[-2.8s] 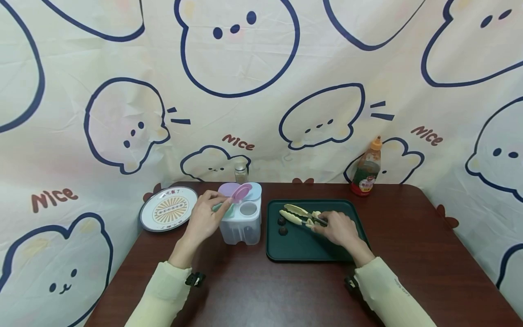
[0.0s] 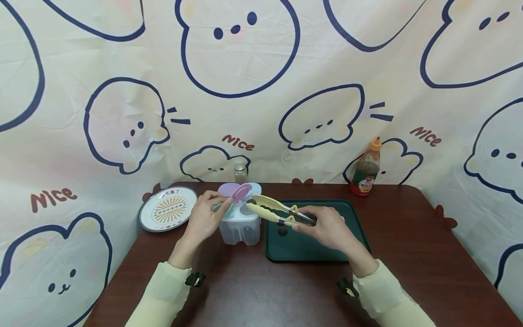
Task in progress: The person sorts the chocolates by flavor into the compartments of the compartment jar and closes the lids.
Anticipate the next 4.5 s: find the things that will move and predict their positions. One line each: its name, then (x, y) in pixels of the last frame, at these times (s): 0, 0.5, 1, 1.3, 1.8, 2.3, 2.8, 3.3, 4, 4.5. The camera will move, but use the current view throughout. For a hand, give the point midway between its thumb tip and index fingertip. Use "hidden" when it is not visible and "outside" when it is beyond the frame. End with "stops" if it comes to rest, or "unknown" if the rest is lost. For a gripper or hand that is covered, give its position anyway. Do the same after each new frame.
cream and steel tongs: (286, 214) (286, 214) (300, 209) (304, 213) (305, 217) (305, 223) (306, 224) (306, 225) (306, 217) (304, 212)
dark chocolate ball: (282, 221) (282, 221) (282, 221) (282, 221) (282, 221) (282, 221) (282, 221) (283, 217) (281, 208) (275, 200)
right hand: (289, 220) (290, 219) (302, 215) (307, 218) (308, 223) (308, 226) (309, 227) (309, 228) (310, 223) (307, 218)

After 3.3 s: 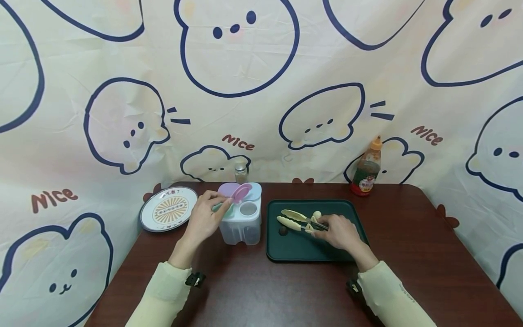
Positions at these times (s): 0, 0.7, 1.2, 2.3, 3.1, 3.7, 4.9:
cream and steel tongs: (306, 224) (307, 217) (305, 211) (285, 214) (295, 212) (305, 218) (309, 236)
dark chocolate ball: (283, 217) (281, 208) (275, 200) (249, 206) hidden hidden hidden
right hand: (309, 228) (311, 223) (307, 218) (288, 220) (297, 218) (310, 224) (313, 239)

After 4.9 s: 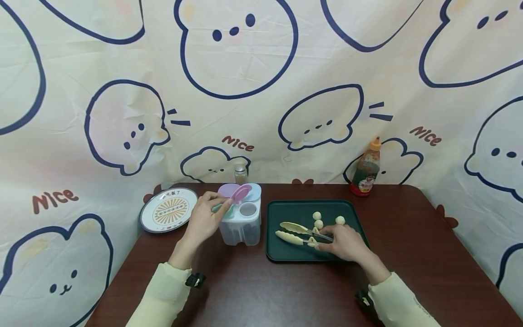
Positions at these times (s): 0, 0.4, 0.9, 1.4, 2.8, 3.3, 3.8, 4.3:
cream and steel tongs: (309, 236) (309, 236) (311, 229) (308, 218) (284, 215) (294, 212) (316, 209) (333, 207)
dark chocolate ball: (283, 231) (283, 230) (282, 220) (276, 206) (249, 209) hidden hidden hidden
right hand: (312, 239) (312, 239) (313, 233) (311, 224) (287, 221) (298, 219) (318, 215) (334, 212)

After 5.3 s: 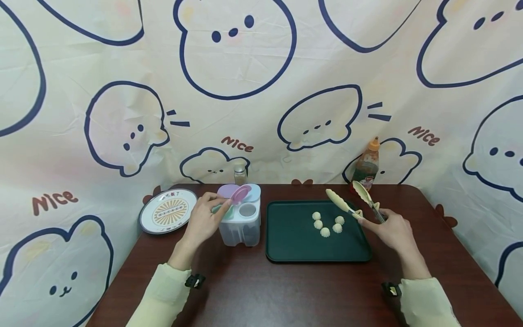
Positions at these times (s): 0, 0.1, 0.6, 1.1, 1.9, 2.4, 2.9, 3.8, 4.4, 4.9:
cream and steel tongs: (364, 208) (366, 209) (378, 212) (384, 216) (385, 222) (386, 229) stops
right hand: (364, 215) (367, 216) (380, 220) (387, 223) (385, 230) (384, 234) (386, 226) (365, 211) (347, 204) (328, 203)

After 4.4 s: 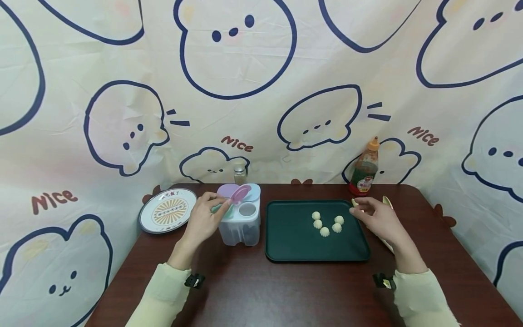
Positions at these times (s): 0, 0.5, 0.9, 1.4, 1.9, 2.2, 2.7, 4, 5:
right hand: (347, 204) (328, 203) (312, 203) (293, 203) (279, 202) (272, 200) (262, 195) (245, 190) (248, 206)

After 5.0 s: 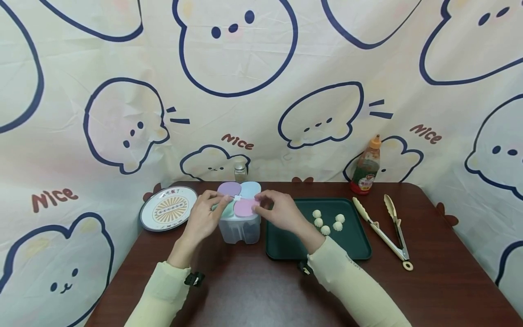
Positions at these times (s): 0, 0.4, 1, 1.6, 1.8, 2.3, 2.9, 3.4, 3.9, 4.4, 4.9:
left hand: (224, 200) (224, 200) (227, 202) (227, 201) (228, 202) (230, 210) stops
right hand: (248, 204) (247, 207) (246, 206) (246, 207) (246, 207) (251, 206) (259, 203) (262, 202) stops

